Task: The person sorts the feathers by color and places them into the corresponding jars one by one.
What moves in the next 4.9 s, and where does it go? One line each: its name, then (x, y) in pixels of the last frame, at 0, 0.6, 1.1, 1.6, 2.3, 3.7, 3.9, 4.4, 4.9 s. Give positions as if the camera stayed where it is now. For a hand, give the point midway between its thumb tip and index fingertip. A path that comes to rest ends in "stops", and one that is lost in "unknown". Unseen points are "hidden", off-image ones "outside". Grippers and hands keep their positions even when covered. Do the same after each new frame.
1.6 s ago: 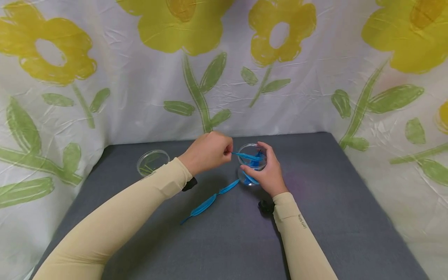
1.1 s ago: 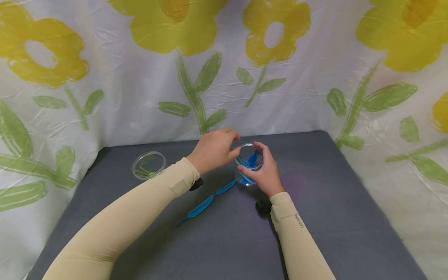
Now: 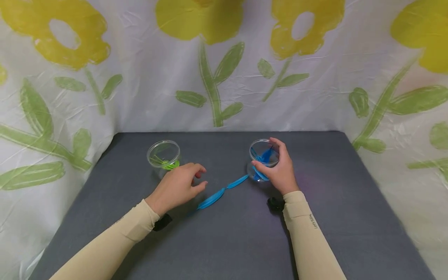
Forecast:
broad blue feather: (210, 201) (210, 201) (209, 200) (210, 201) (212, 202) (247, 147) (252, 149) (262, 149) (264, 150)
left hand: (202, 179) (191, 207) (189, 209) (189, 210) (185, 211) (215, 150) (222, 149) (234, 143) (243, 144)

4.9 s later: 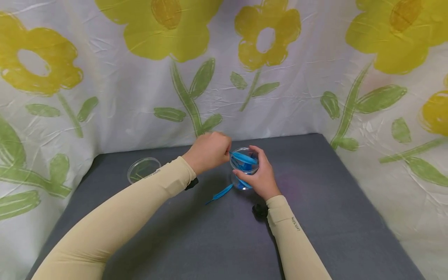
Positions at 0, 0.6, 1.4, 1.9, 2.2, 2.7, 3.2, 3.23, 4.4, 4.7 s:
left hand: (221, 154) (230, 154) (224, 151) (209, 176) (204, 186) (203, 197) (202, 203) (202, 203) (199, 205) (195, 200)

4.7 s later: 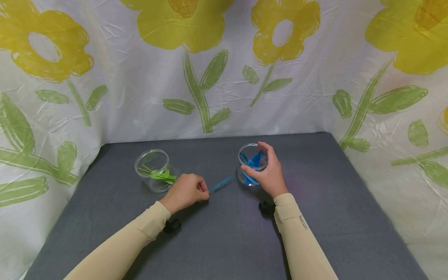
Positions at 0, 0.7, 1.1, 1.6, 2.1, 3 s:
slim blue feather: (220, 185) (213, 159) (222, 151) (236, 150) (247, 153) (250, 158)
left hand: (202, 194) (192, 168) (198, 156) (211, 151) (226, 150) (237, 150)

